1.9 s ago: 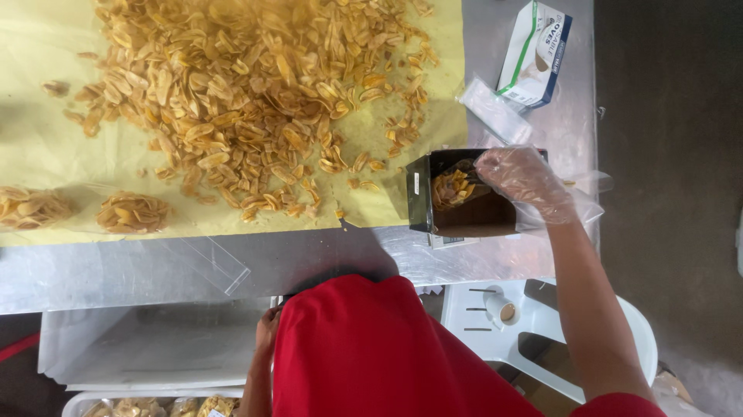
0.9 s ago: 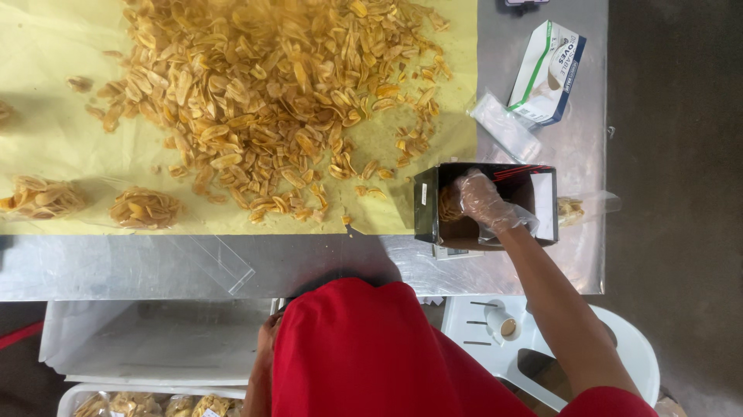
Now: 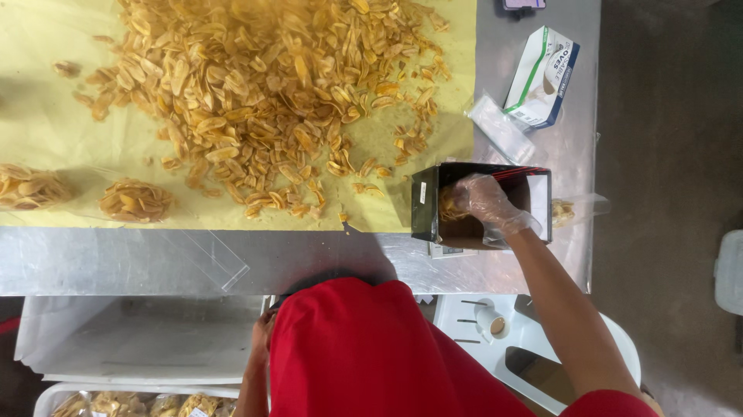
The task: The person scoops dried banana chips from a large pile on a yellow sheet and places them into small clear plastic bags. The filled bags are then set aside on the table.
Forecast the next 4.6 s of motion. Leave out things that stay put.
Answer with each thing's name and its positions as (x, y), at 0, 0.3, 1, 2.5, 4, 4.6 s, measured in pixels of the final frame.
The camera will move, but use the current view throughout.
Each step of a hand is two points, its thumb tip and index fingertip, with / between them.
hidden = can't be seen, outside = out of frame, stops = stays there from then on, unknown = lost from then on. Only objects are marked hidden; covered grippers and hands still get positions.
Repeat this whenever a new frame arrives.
left hand: (282, 294)/(287, 293) (281, 298)/(288, 297) (284, 299)/(285, 300) (258, 310)/(261, 307) (281, 310)/(283, 310) (282, 311)/(283, 310)
right hand: (457, 206)/(455, 191) (457, 201)/(454, 185) (489, 152)/(490, 130) (351, 183)/(356, 180) (518, 208)/(523, 197) (459, 215)/(466, 201)

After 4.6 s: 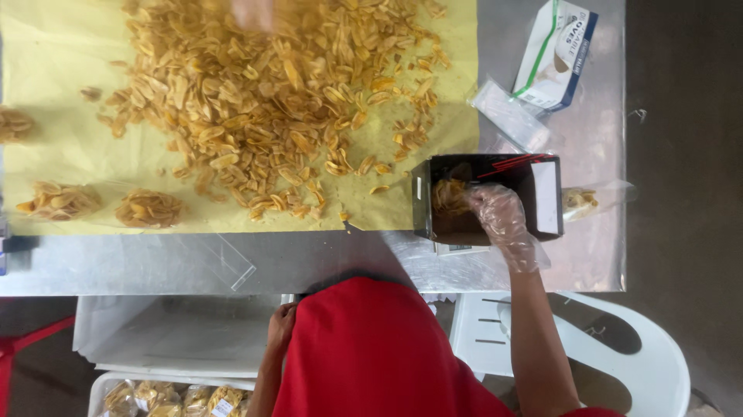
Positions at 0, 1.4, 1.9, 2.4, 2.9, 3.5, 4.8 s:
clear bag of banana chips: (450, 196) (294, 211) (109, 110) outside (12, 76) stops
clear bag of banana chips: (149, 210) (149, 210) (149, 210) (149, 210) (149, 210) (138, 197) (454, 188)
left hand: (295, 302)/(297, 301) (293, 209)/(287, 187) (76, 97)/(77, 95) outside (61, 147)/(40, 142) (139, 202)/(138, 202) (314, 285)/(306, 276)
right hand: (464, 206)/(471, 192) (319, 203)/(296, 190) (341, 208)/(336, 199) (363, 234)/(361, 221) (343, 221)/(346, 209) (200, 224)/(188, 176) (473, 199)/(476, 178)

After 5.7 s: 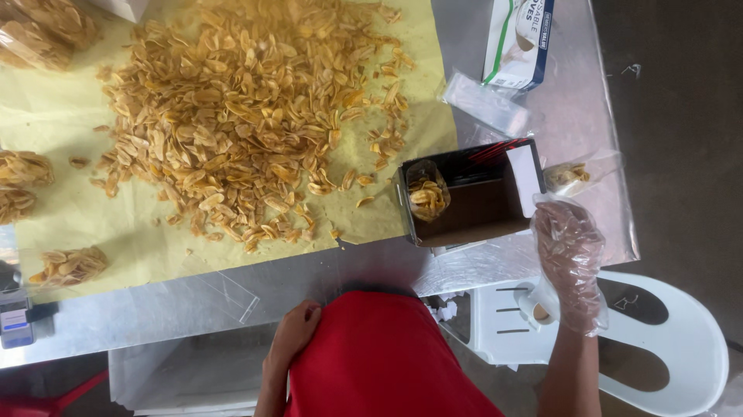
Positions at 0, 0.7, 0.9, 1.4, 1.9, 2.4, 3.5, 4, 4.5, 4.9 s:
left hand: (316, 310)/(316, 306) (295, 312)/(297, 307) (293, 312)/(296, 309) stops
right hand: (539, 213)/(542, 202) (424, 201)/(424, 196) (428, 200)/(431, 193) (430, 208)/(427, 200) (401, 139)/(382, 124) (439, 193)/(441, 188) (395, 153)/(391, 134) (423, 175)/(418, 163) (430, 197)/(428, 185) (429, 191)/(428, 188)

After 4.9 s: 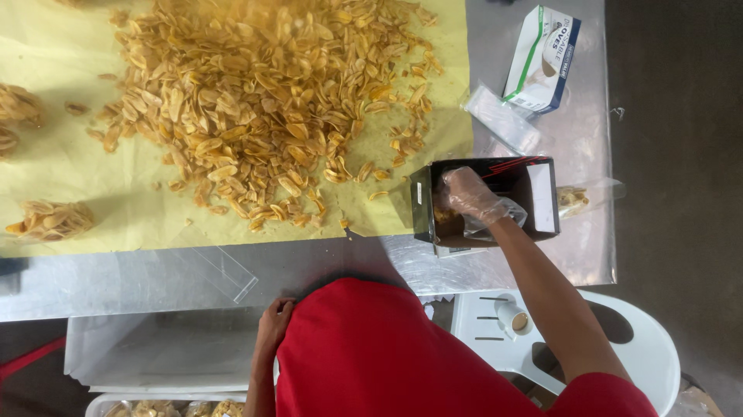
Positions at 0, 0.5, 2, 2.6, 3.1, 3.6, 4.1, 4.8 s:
left hand: (289, 302)/(291, 299) (290, 302)/(292, 300) (282, 310)/(285, 308) (268, 332)/(274, 333) (268, 317)/(272, 317) (276, 321)/(281, 323) (297, 332)/(298, 333) (310, 358)/(310, 351)
right hand: (449, 190)/(448, 187) (450, 155)/(453, 144) (386, 194)/(382, 187) (359, 187)/(368, 194) (420, 186)/(425, 177) (512, 205)/(522, 200) (474, 216)/(478, 192) (367, 210)/(361, 205)

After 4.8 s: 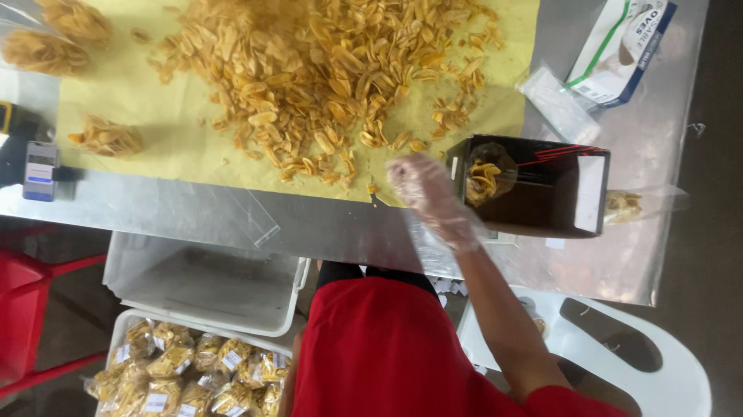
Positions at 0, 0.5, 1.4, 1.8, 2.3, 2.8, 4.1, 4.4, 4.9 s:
clear bag of banana chips: (485, 177) (485, 177) (485, 177) (485, 177) (485, 177) (514, 151) (299, 209) (211, 144) (84, 98)
left hand: (320, 315)/(322, 309) (275, 316)/(282, 315) (275, 274)/(279, 276) (286, 264)/(291, 263) (280, 276)/(282, 271) (281, 278)/(281, 276) (298, 210)/(298, 184) (189, 143)/(191, 143) (84, 115)/(72, 103)
right hand: (399, 179)/(394, 173) (372, 191)/(376, 188) (455, 164)/(454, 160) (555, 184)/(561, 182) (506, 182)/(523, 172) (542, 177)/(551, 174) (332, 202)/(301, 195) (272, 179)/(256, 161) (338, 184)/(338, 162)

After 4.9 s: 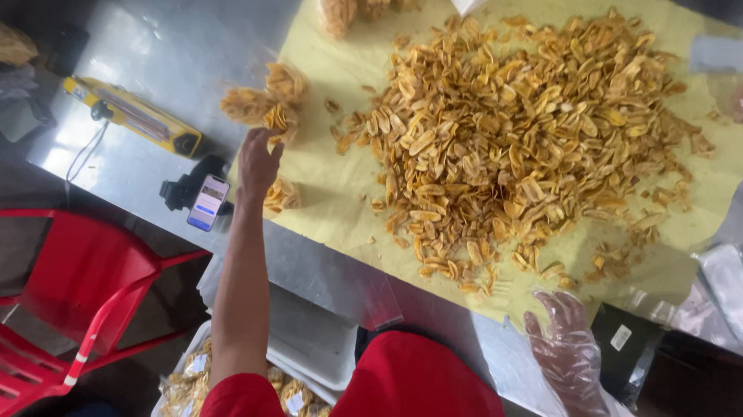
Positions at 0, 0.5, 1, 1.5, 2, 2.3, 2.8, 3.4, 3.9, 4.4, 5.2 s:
clear bag of banana chips: (279, 122) (295, 105) (295, 105) (295, 105) (295, 105) (295, 105) (295, 105) (295, 105) (295, 105) (295, 105) hidden
clear bag of banana chips: (280, 196) (280, 196) (503, 280) (694, 373) (674, 371) (687, 366) stops
left hand: (281, 144)/(275, 130) (271, 188)/(263, 175) (504, 278)/(503, 272) (692, 372)/(684, 363) (686, 370)/(666, 358) (537, 339)/(523, 336) (437, 406)/(428, 399) (427, 401)/(422, 395) (385, 394)/(385, 391) (359, 356)/(363, 355) (420, 346)/(415, 342)
right hand: (528, 315)/(538, 294) (513, 315)/(523, 295) (541, 388)/(552, 373) outside outside outside outside (667, 388)/(674, 379) (510, 264)/(507, 254) (519, 253)/(520, 252) outside

